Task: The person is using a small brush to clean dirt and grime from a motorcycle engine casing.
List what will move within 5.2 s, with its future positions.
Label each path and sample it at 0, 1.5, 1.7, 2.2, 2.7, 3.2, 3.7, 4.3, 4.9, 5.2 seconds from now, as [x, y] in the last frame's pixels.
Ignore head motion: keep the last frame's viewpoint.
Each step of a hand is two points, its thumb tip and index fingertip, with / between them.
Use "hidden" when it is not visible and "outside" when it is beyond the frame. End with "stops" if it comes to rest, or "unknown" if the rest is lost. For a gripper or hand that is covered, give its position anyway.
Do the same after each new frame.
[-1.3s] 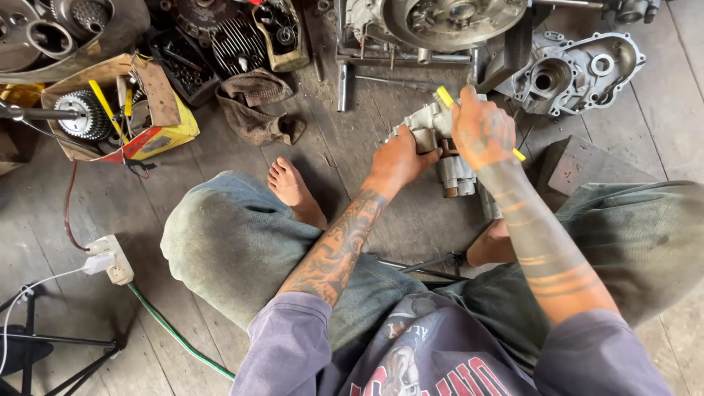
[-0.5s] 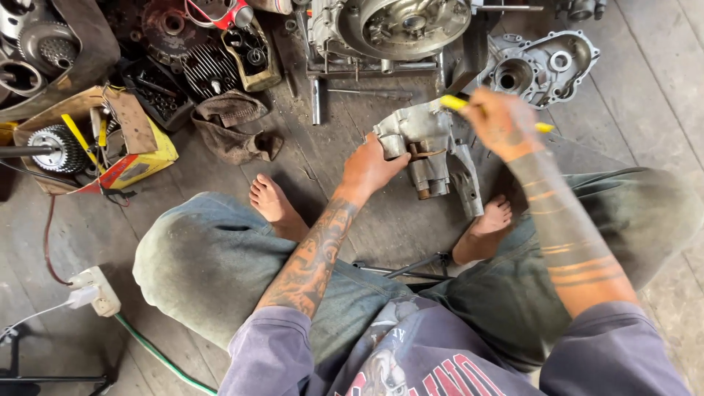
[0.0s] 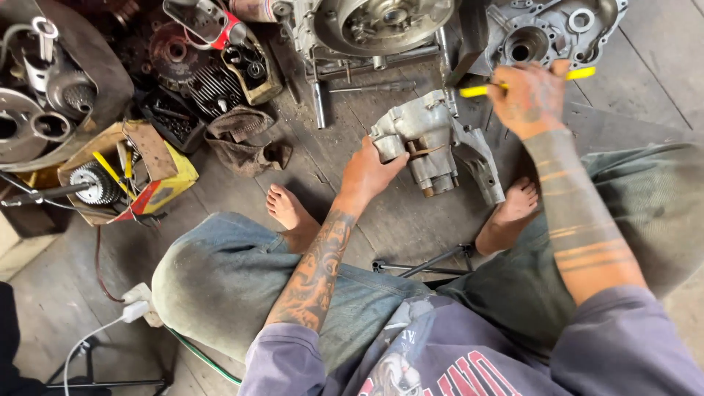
small yellow-handled brush: [527, 82] [499, 118] [471, 119] [508, 107] [490, 111] [473, 116] [505, 107] [495, 107] [487, 106] [483, 107]
right hand: [494, 87]/[502, 89] [470, 116]/[481, 113] [443, 122]/[452, 122] [465, 108]/[475, 106] [459, 108]/[470, 103] [448, 117]/[455, 112] [472, 106]/[484, 109] [460, 108]/[472, 108] [455, 109]/[466, 111] [453, 109]/[462, 111]

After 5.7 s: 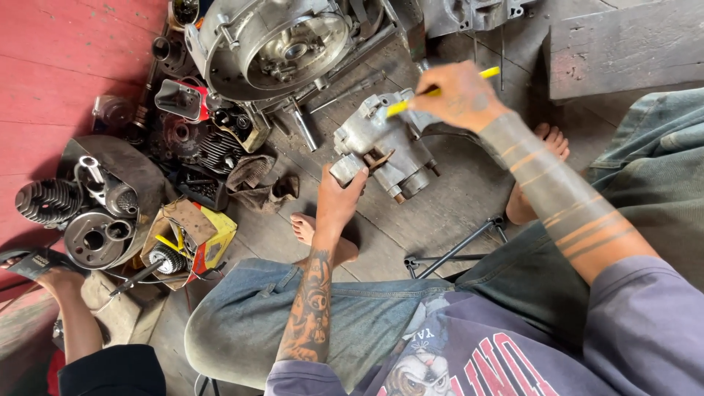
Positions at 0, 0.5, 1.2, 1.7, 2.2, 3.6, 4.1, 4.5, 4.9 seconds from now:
small yellow-handled brush: [442, 91] [450, 105] [426, 120] [424, 112] [392, 131] [463, 89] [437, 108] [444, 111] [449, 103]
silver engine casing with arm: [383, 137] [381, 140] [380, 138] [376, 147] [372, 147] [380, 147] [388, 141] stops
right hand: [416, 105]/[418, 101] [429, 120]/[433, 114] [402, 140]/[407, 132] [402, 138]/[408, 130] [374, 152]/[378, 148] [434, 102]/[444, 95] [427, 102]/[432, 102] [428, 102]/[436, 104] [430, 96]/[435, 97]

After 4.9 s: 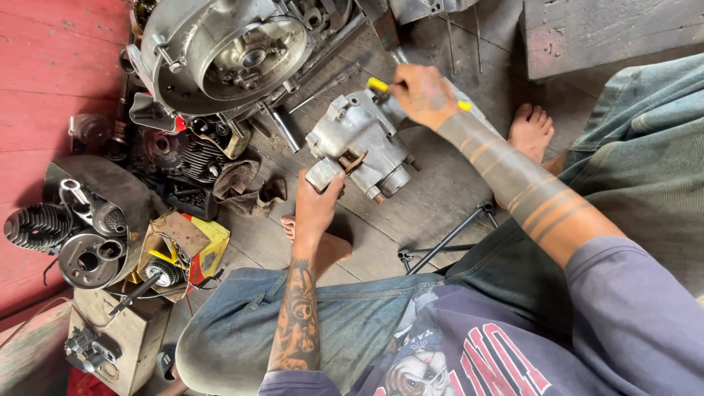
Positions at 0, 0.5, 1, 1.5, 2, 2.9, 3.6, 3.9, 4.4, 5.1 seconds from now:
small yellow-handled brush: [419, 95] [427, 93] [419, 94] [419, 94] [410, 97] [382, 111] [392, 117] [399, 127] [390, 119] [370, 119]
silver engine casing with arm: [359, 139] [361, 138] [361, 139] [360, 139] [361, 141] [358, 142] [361, 152] stops
left hand: [341, 177]/[326, 175] [342, 178]/[329, 178] [342, 177]/[327, 178] [342, 176]/[327, 179] [344, 176]/[330, 176] [341, 177]/[327, 177] [350, 179]/[331, 187] [342, 176]/[328, 183] [346, 185]/[332, 179] [356, 177]/[338, 171]
right hand: [398, 89]/[404, 90] [404, 85]/[408, 84] [393, 86]/[400, 88] [393, 87]/[400, 87] [381, 90]/[392, 96] [366, 97]/[376, 101] [366, 110]/[383, 114] [369, 116]/[375, 117] [366, 104]/[378, 109] [354, 109]/[359, 110]

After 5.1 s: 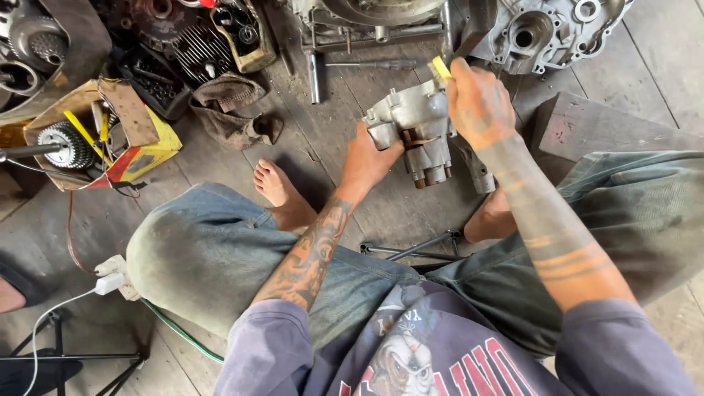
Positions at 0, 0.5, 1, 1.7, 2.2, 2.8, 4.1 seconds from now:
small yellow-handled brush: [461, 100] [473, 115] [471, 86] [477, 84] [477, 82] [487, 90] [473, 90]
silver engine casing with arm: [417, 122] [419, 114] [424, 115] stops
left hand: [402, 142]/[374, 130] [405, 133]/[375, 121] [406, 139]/[382, 122] [416, 132]/[386, 118] [413, 132]/[382, 118] [418, 132]/[387, 119] [421, 132]/[388, 121]
right hand: [454, 83]/[458, 87] [463, 99]/[472, 103] [463, 67]/[473, 73] [463, 69]/[474, 75] [466, 62]/[478, 71] [473, 71]/[485, 79] [445, 75]/[450, 75]

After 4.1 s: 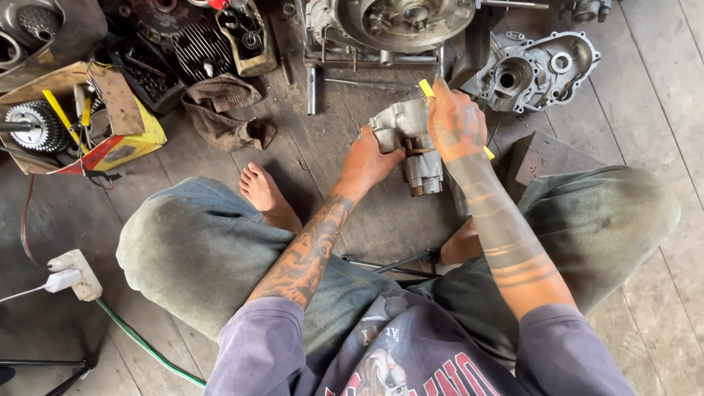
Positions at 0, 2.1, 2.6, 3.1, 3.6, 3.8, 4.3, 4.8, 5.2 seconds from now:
small yellow-handled brush: [456, 119] [492, 70] [501, 85] [472, 121] [466, 127] [476, 127] [470, 140] [441, 143] [446, 156]
left hand: [406, 151]/[374, 138] [393, 151]/[370, 138] [391, 152]/[368, 137] [396, 148]/[361, 136] [393, 153]/[362, 140] [385, 155]/[364, 142] [380, 155]/[361, 141] [385, 148]/[362, 142] [384, 146]/[363, 141]
right hand: [434, 102]/[438, 103] [455, 85]/[459, 88] [460, 96]/[465, 95] [444, 121]/[450, 117] [442, 126]/[449, 123] [450, 124]/[457, 123] [448, 128]/[452, 130] [436, 130]/[438, 140] [435, 137]/[437, 146]

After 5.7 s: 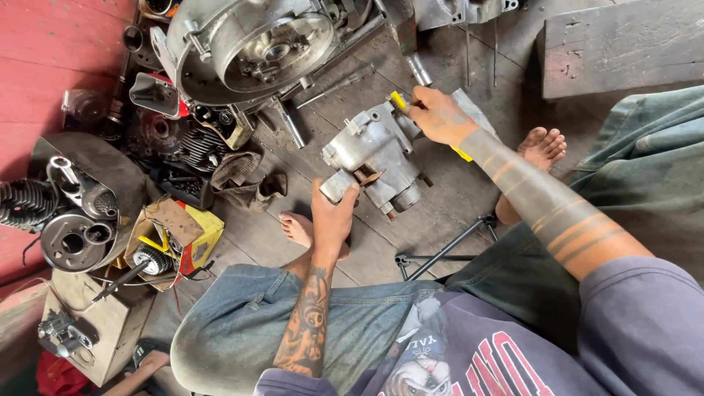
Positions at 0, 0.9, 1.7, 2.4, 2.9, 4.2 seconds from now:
small yellow-handled brush: [430, 126] [433, 126] [415, 133] [420, 125] [420, 122] [432, 128]

